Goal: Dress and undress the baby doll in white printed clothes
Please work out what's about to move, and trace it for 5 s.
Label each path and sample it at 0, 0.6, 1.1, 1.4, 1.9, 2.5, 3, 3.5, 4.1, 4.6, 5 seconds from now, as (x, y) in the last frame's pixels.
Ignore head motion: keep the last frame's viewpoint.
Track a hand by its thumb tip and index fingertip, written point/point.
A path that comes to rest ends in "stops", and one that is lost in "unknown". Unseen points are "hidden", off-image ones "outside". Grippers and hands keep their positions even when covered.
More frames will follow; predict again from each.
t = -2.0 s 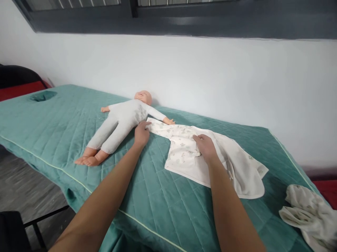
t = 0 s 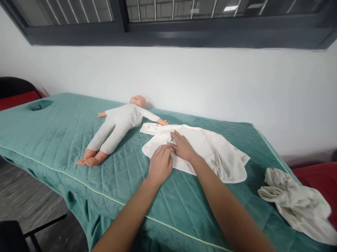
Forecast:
baby doll with white cloth body: (121, 121) (121, 121) (121, 121) (121, 121) (121, 121) (121, 121) (121, 118) (131, 114) (196, 138) (195, 141) (195, 143)
left hand: (169, 155)/(175, 152) (173, 158)/(178, 154) (174, 158)/(179, 154) (183, 150)/(184, 144) (180, 136)/(177, 127) (182, 148)/(182, 141) (109, 119)/(110, 116) (119, 110)/(128, 114) (187, 134)/(185, 129) (170, 132)/(169, 131) (168, 131)/(168, 131)
right hand: (169, 143)/(170, 133) (236, 150)/(238, 154) (215, 145)/(217, 136) (194, 150)/(194, 141) (197, 146)/(206, 136) (183, 151)/(186, 141) (143, 106)/(153, 104) (141, 94)/(153, 94) (202, 114)/(207, 113) unknown

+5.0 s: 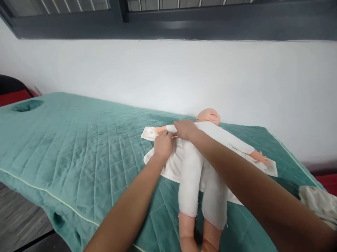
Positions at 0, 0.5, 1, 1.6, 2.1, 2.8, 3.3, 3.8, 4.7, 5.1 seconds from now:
baby doll with white cloth body: (206, 153) (220, 157) (226, 161) (226, 161) (222, 158) (213, 157) (210, 163) (208, 165) stops
white printed baby shirt: (197, 161) (197, 159) (196, 159) (198, 159) (203, 160) (214, 160) (210, 159) (205, 156) stops
left hand: (173, 137)/(173, 137) (167, 132)/(168, 134) (163, 131)/(165, 130) (168, 132)/(168, 134) (168, 138)/(163, 141) (198, 125)/(195, 131) (222, 147)/(217, 151) (193, 179)/(191, 168) (180, 170)/(180, 170) (163, 144)/(157, 135)
right hand: (176, 132)/(175, 127) (181, 134)/(183, 133) (183, 137)/(186, 135) (206, 131)/(205, 124) (242, 144)/(241, 140) (229, 143)/(230, 134) (221, 144)/(220, 136) stops

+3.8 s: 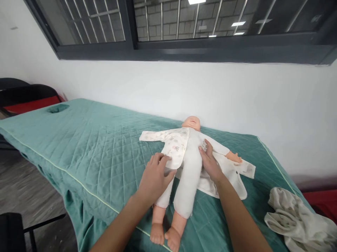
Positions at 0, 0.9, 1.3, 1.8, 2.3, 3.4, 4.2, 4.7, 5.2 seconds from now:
white printed baby shirt: (190, 155) (188, 156) (188, 154) (189, 154) (198, 158) (200, 165) (200, 160) (199, 156) (188, 149)
left hand: (172, 169)/(172, 161) (163, 162)/(164, 163) (156, 143)/(153, 136) (151, 141)/(149, 135) (219, 146)/(223, 143) (220, 146)/(226, 145) (219, 152)/(217, 153) unknown
right hand: (200, 145)/(205, 139) (200, 142)/(205, 138) (200, 143)/(205, 139) (200, 145)/(204, 138) (201, 149)/(198, 140) (218, 156)/(224, 159) unknown

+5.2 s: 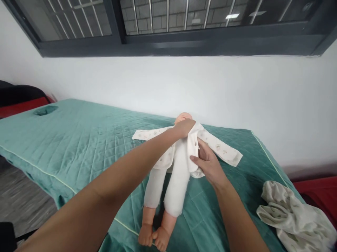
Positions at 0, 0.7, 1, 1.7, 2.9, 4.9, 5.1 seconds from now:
baby doll with white cloth body: (175, 154) (175, 154) (175, 154) (175, 154) (175, 154) (178, 147) (179, 148)
white printed baby shirt: (183, 147) (181, 146) (179, 145) (176, 147) (177, 150) (183, 141) (184, 141)
left hand: (198, 130)/(196, 129) (193, 130)/(195, 127) (183, 123)/(187, 121) (154, 155)/(156, 154) (146, 168)/(147, 167) (167, 129)/(173, 129) (154, 124)/(159, 123)
right hand: (190, 154)/(192, 134) (183, 157)/(178, 144) (185, 155)/(177, 149) (177, 163)/(177, 148) (201, 182)/(205, 176) (198, 136)/(193, 136) (211, 138)/(204, 135)

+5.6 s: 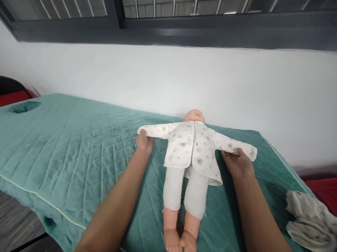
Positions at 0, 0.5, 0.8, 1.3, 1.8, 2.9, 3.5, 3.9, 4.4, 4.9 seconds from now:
left hand: (145, 128)/(146, 126) (137, 131)/(136, 128) (158, 143)/(157, 137) (176, 164)/(177, 160) (146, 144)/(147, 148) (160, 158)/(163, 154) (159, 159)/(163, 155) (160, 158)/(165, 153) (161, 159)/(165, 155) (159, 160)/(165, 159)
right hand: (237, 148)/(234, 142) (252, 151)/(261, 147) (224, 158)/(229, 149) (203, 174)/(202, 171) (234, 169)/(234, 171) (213, 166)/(218, 161) (231, 173)/(233, 169) (209, 175)/(214, 164) (223, 181)/(221, 167) (219, 176)/(217, 166)

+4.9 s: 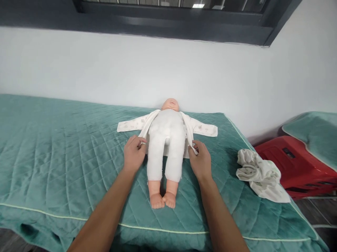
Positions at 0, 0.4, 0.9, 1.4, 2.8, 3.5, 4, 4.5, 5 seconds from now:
white printed baby shirt: (168, 130) (170, 133) (160, 141) stops
white printed baby pants: (261, 174) (261, 174) (262, 165) (242, 199) (200, 217) (206, 212) hidden hidden hidden
left hand: (141, 145)/(146, 143) (142, 147)/(148, 144) (130, 184)/(137, 181) (163, 209)/(164, 198) (171, 204)/(175, 199) (157, 198)/(161, 185) (165, 168)/(163, 143) (149, 150)/(160, 121) unknown
right hand: (192, 148)/(191, 142) (190, 155)/(191, 145) (255, 168)/(252, 160) (231, 175)/(224, 167) (207, 175)/(205, 164) (213, 177)/(212, 166) (166, 177)/(170, 163) unknown

